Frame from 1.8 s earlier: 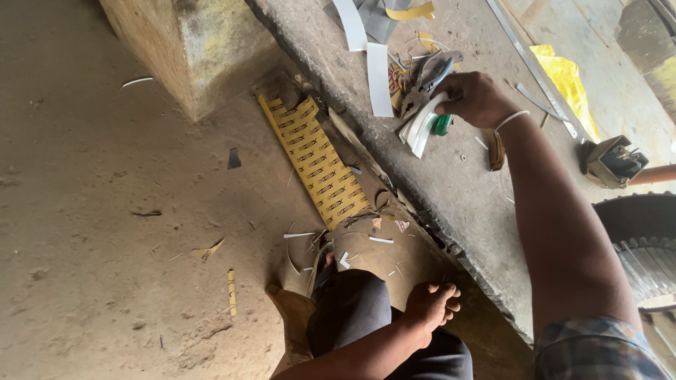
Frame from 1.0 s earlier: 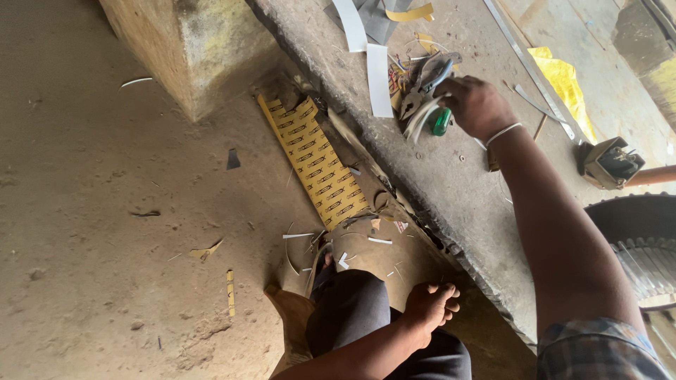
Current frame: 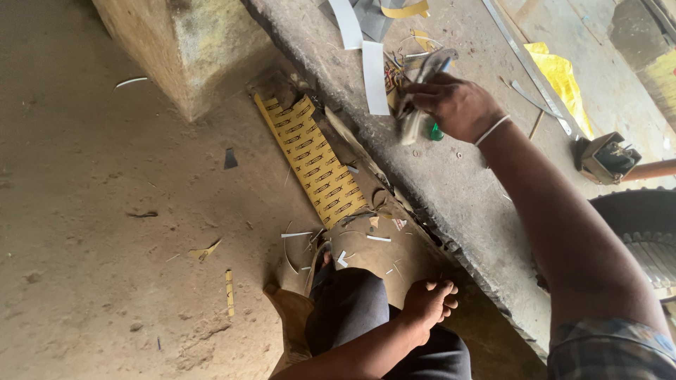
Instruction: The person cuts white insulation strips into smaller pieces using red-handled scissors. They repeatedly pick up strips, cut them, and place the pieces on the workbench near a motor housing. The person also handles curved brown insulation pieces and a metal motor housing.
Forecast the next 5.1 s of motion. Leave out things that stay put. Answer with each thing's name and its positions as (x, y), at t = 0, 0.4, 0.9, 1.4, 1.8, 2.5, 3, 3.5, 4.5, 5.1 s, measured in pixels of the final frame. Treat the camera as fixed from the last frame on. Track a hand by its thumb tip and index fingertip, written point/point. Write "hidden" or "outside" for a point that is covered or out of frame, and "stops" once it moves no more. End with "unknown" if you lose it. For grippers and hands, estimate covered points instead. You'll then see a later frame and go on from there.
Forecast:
bundle of white insulation strips: (413, 123) (423, 135) (422, 129) (423, 128) (419, 123) (420, 118) (423, 114) stops
bundle of curved brown insulation strips: (496, 145) (496, 145) (496, 145) (496, 145) (496, 145) (496, 145) (496, 145) (496, 145) (486, 121) (431, 54)
left hand: (450, 283)/(455, 294) (451, 283)/(455, 294) (452, 283)/(456, 294) (452, 282)/(456, 293) (452, 282)/(456, 293) (452, 284)/(456, 295) (448, 279)/(455, 291) (460, 294)/(467, 305) (452, 282)/(458, 291) (434, 264)/(440, 274)
right hand: (425, 103)/(409, 100) (446, 113)/(422, 113) (436, 113)/(428, 103) (431, 118)/(419, 108) (430, 110)/(420, 102) (433, 111)/(437, 107) (541, 180)/(526, 186) (542, 339)/(551, 327) (487, 113)/(485, 110) (447, 34)/(443, 30)

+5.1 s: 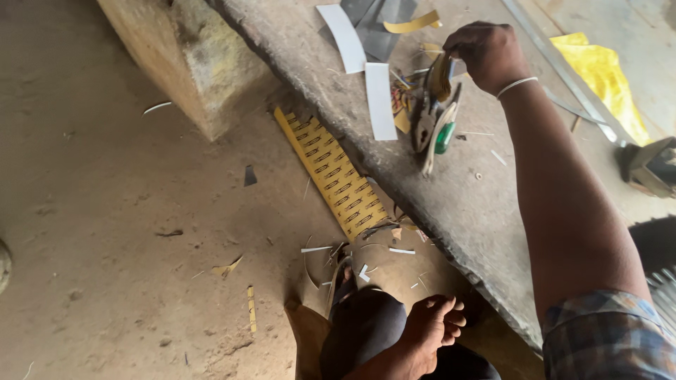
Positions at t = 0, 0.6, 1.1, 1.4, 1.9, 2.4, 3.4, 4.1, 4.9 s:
bundle of curved brown insulation strips: (441, 70) (443, 74) (456, 60) stops
green finned metal motor housing: (657, 274) (657, 274) (657, 274) (657, 274) (657, 274) (657, 274) (664, 282) (668, 302) (645, 260)
left hand: (452, 298)/(458, 308) (450, 299)/(456, 310) (451, 303)/(457, 313) (452, 301)/(459, 313) (475, 332)/(470, 330) outside outside outside outside
right hand: (456, 51)/(450, 47) (448, 65)/(444, 55) (463, 53)/(452, 40) (560, 34)/(570, 26) outside outside outside outside outside

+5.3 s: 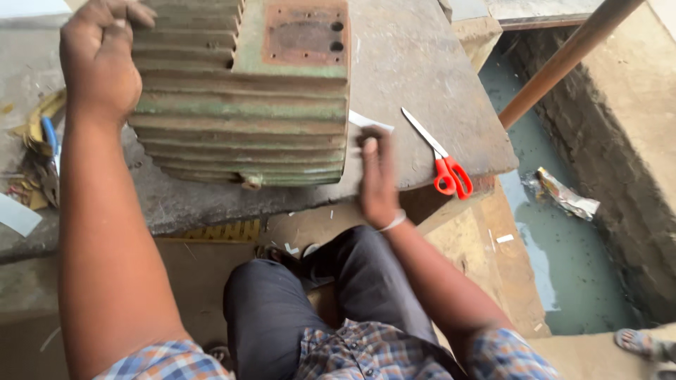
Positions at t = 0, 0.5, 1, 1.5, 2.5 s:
green finned metal motor housing: (241, 87) (243, 90) (275, 86) (301, 79) (260, 92)
single white insulation strip: (369, 122) (371, 124) (380, 121) (206, 290) hidden
left hand: (121, 27)/(146, 22) (124, 27)/(142, 25) (113, 34)/(132, 38) (108, 31)/(128, 31) (118, 37)/(137, 40)
right hand: (367, 138)/(366, 130) (388, 125)/(391, 114) (387, 119)/(388, 113) (251, 292)/(237, 288) (432, 293)/(409, 273)

